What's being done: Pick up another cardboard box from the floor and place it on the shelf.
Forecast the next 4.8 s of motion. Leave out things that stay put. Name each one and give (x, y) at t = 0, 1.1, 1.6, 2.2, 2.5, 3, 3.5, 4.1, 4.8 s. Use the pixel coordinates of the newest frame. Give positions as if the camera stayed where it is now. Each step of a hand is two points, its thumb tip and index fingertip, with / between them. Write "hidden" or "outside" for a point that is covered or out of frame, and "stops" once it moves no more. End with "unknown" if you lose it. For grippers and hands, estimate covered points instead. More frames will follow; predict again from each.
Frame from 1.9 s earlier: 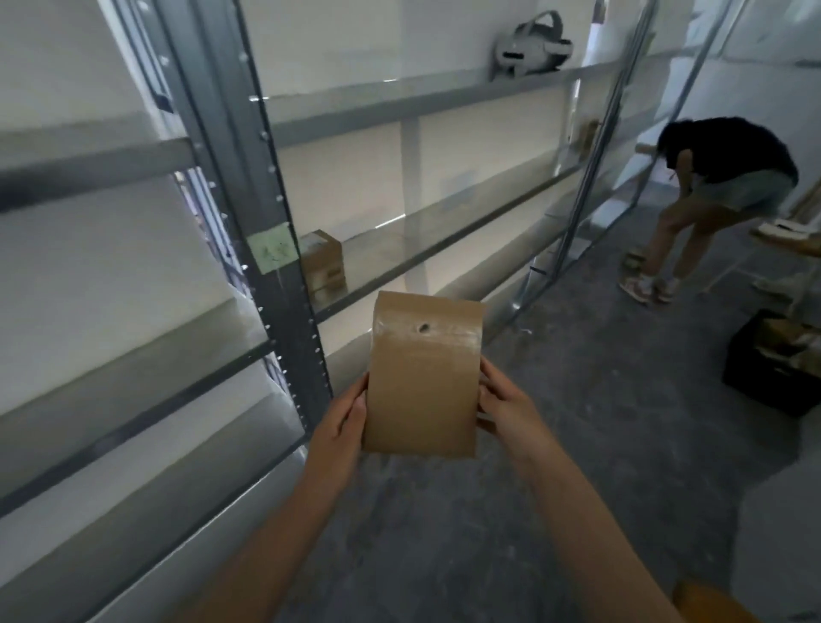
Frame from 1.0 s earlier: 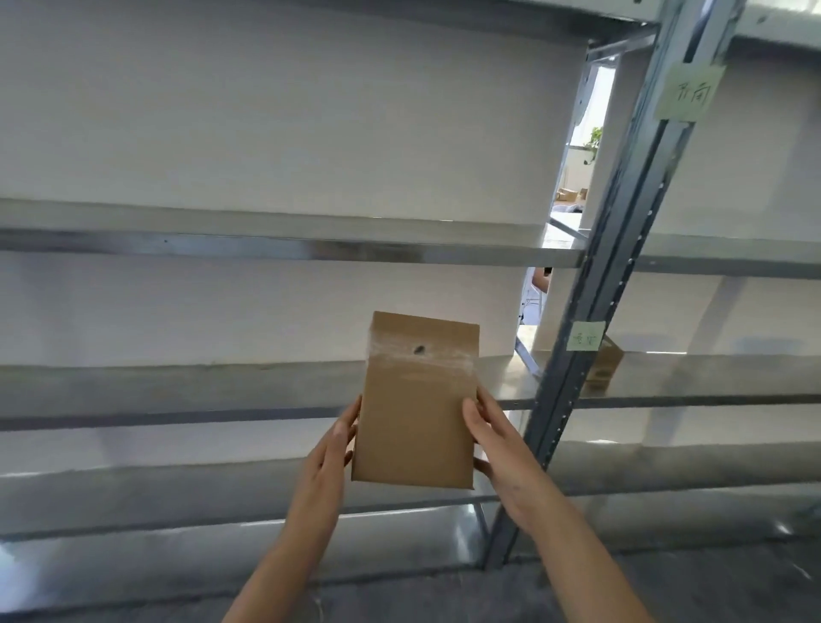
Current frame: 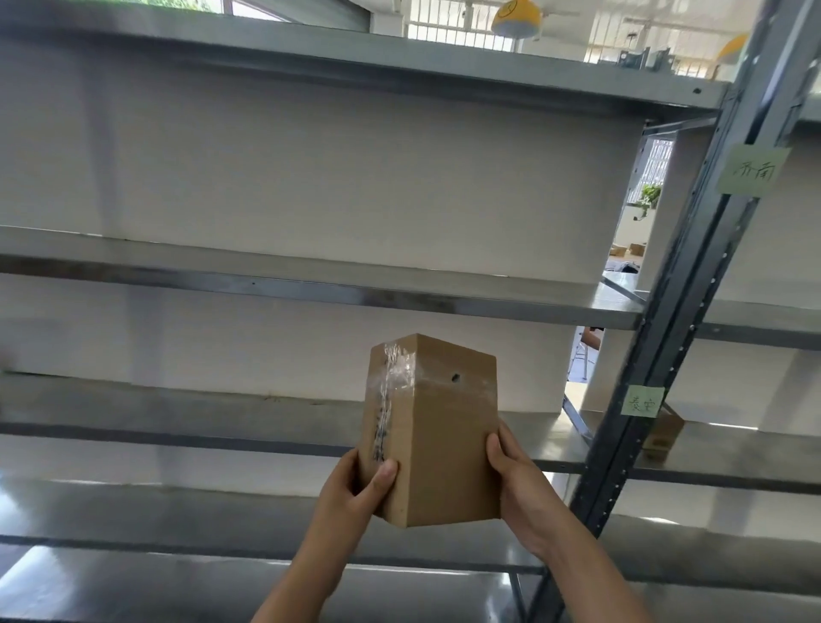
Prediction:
brown cardboard box with green note and shipping label: (430, 430) (389, 438) (393, 441) (388, 431) (398, 435) (399, 452) (394, 457) (403, 449) (395, 440)
left hand: (404, 459)/(389, 451) (330, 448)/(361, 438) (338, 453)/(356, 444) (334, 439)/(353, 423) (349, 445)/(359, 420) (346, 460)/(361, 435) (343, 455)/(353, 470) (353, 472)/(364, 449) (343, 454)/(360, 441)
right hand: (487, 429)/(474, 409) (439, 446)/(402, 452) (434, 450)/(405, 458) (432, 427)/(415, 413) (439, 438)/(426, 419) (452, 440)/(429, 439) (440, 446)/(432, 432) (447, 442)/(430, 437) (443, 441)/(425, 443)

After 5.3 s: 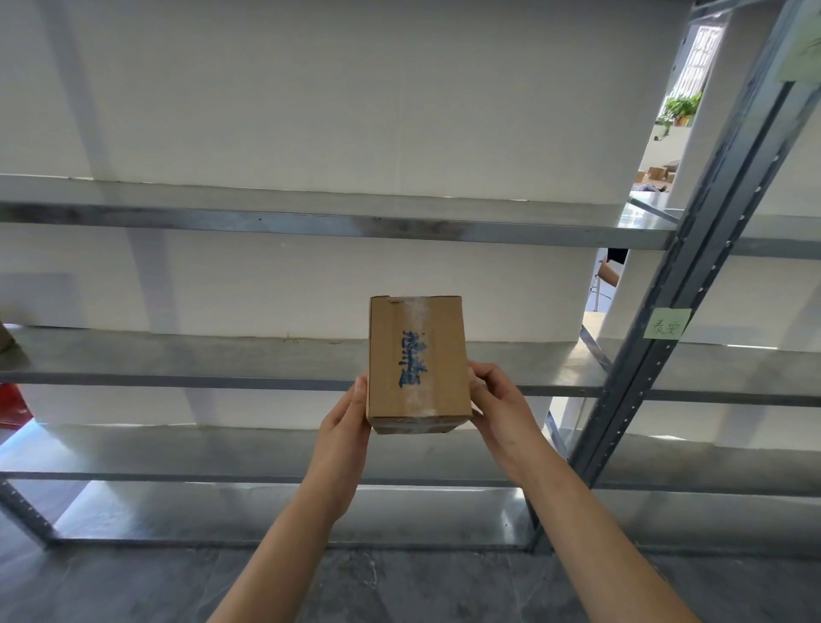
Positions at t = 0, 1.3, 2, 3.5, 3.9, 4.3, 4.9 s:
brown cardboard box with green note and shipping label: (418, 364) (430, 387) (408, 377) (423, 364) (424, 367) (417, 371) (425, 367)
left hand: (367, 381)/(393, 373) (380, 384)/(393, 367) (360, 393)/(385, 377) (372, 380)/(381, 395) (371, 380)/(380, 385) (364, 378)/(374, 374) (381, 373)/(361, 334)
right hand: (463, 372)/(452, 369) (478, 361)/(465, 376) (454, 371)/(453, 347) (477, 356)/(459, 328) (480, 352)/(434, 350) (451, 359)/(432, 347) (475, 353)/(430, 361)

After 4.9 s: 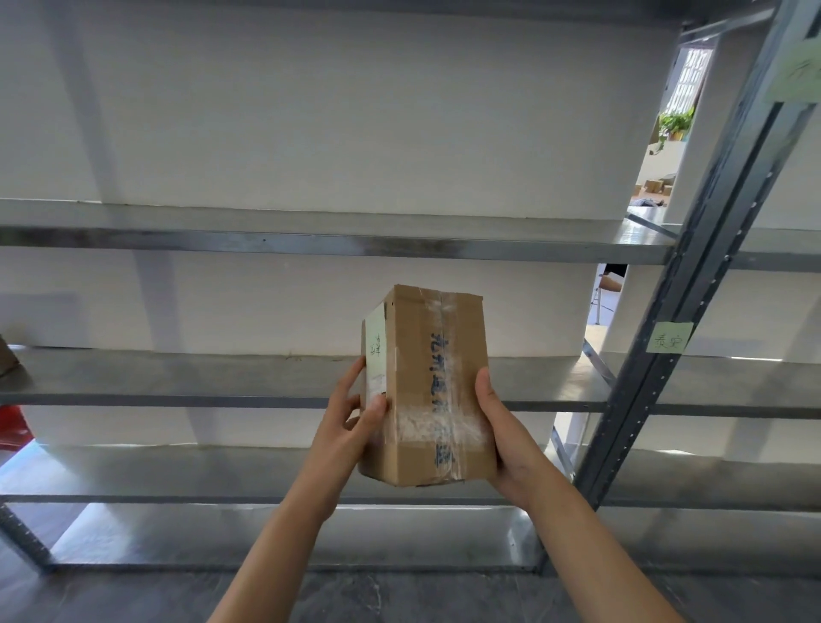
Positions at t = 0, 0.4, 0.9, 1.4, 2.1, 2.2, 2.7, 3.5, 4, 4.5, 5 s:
brown cardboard box with green note and shipping label: (428, 387) (433, 378) (428, 378) (441, 374) (438, 385) (433, 385) (392, 386) (411, 378) (418, 381) (444, 378) (447, 374)
left hand: (385, 394)/(365, 354) (382, 408)/(358, 367) (348, 395)/(366, 370) (373, 401)/(377, 377) (371, 394)/(354, 367) (363, 396)/(347, 369) (338, 406)/(317, 387) (337, 380)/(331, 358) (335, 416)/(336, 428) (398, 454)/(353, 383) (432, 472)/(370, 379)
right hand: (479, 372)/(434, 380) (499, 368)/(459, 366) (497, 370)/(463, 361) (483, 380)/(461, 372) (498, 379)/(471, 380) (506, 376)/(470, 382) (456, 442)/(448, 380) (510, 378)/(482, 364) (508, 379)/(497, 363) (543, 346)/(516, 354) (535, 351)/(538, 327)

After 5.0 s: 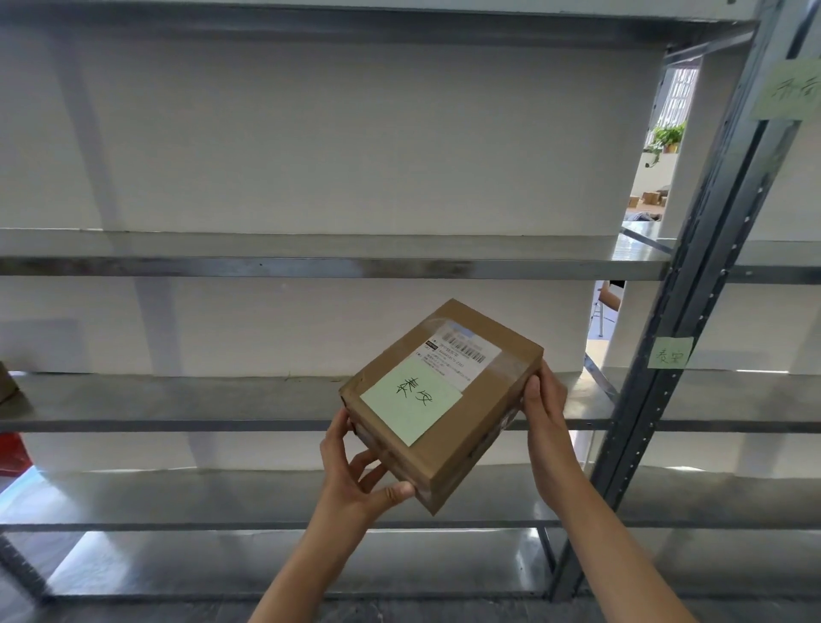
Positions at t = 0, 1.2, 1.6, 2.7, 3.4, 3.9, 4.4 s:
brown cardboard box with green note and shipping label: (441, 399) (467, 368) (475, 385) (335, 456) outside outside outside
left hand: (426, 502)/(364, 405) (395, 405)/(407, 378) (401, 408)/(417, 422) (262, 527)/(268, 481) outside unknown
right hand: (529, 374)/(532, 349) (538, 368)/(524, 340) (547, 384)/(532, 356) (399, 414)/(365, 391) outside outside outside

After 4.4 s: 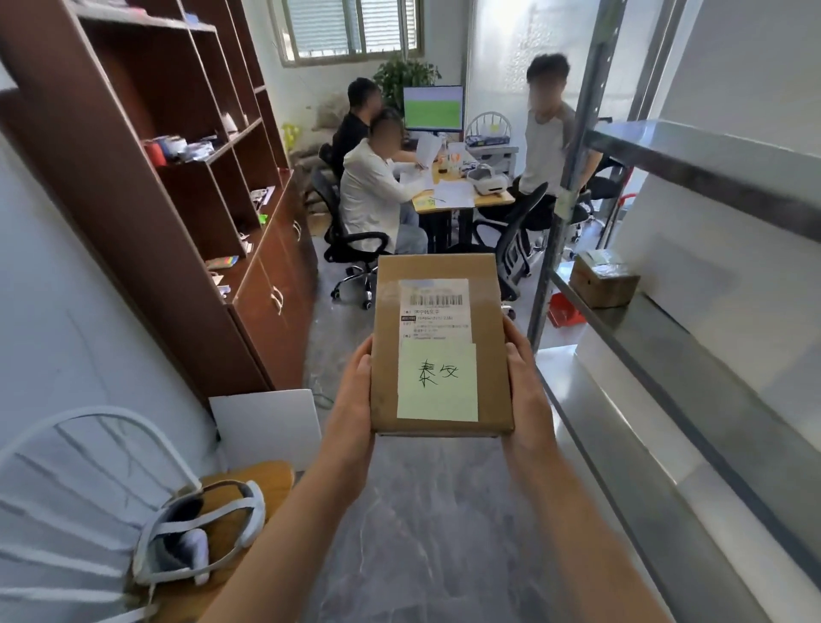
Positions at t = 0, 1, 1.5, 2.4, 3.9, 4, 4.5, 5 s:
brown cardboard box with green note and shipping label: (440, 346) (452, 245) (454, 221) (527, 163) (587, 68) (603, 64) (653, 81) (672, 104)
left hand: (370, 354)/(390, 335) (407, 246)/(422, 237) (418, 221)/(433, 216) (499, 162)/(513, 158) (562, 66)/(580, 71) (579, 61)/(594, 61) (629, 60)/(632, 73) (653, 74)/(659, 89)
right hand: (506, 343)/(494, 311) (491, 246)/(487, 231) (486, 219)/(482, 201) (554, 155)/(559, 149) (609, 57)/(624, 46) (630, 48)/(643, 39) (695, 56)/(704, 58) (726, 81)/(708, 91)

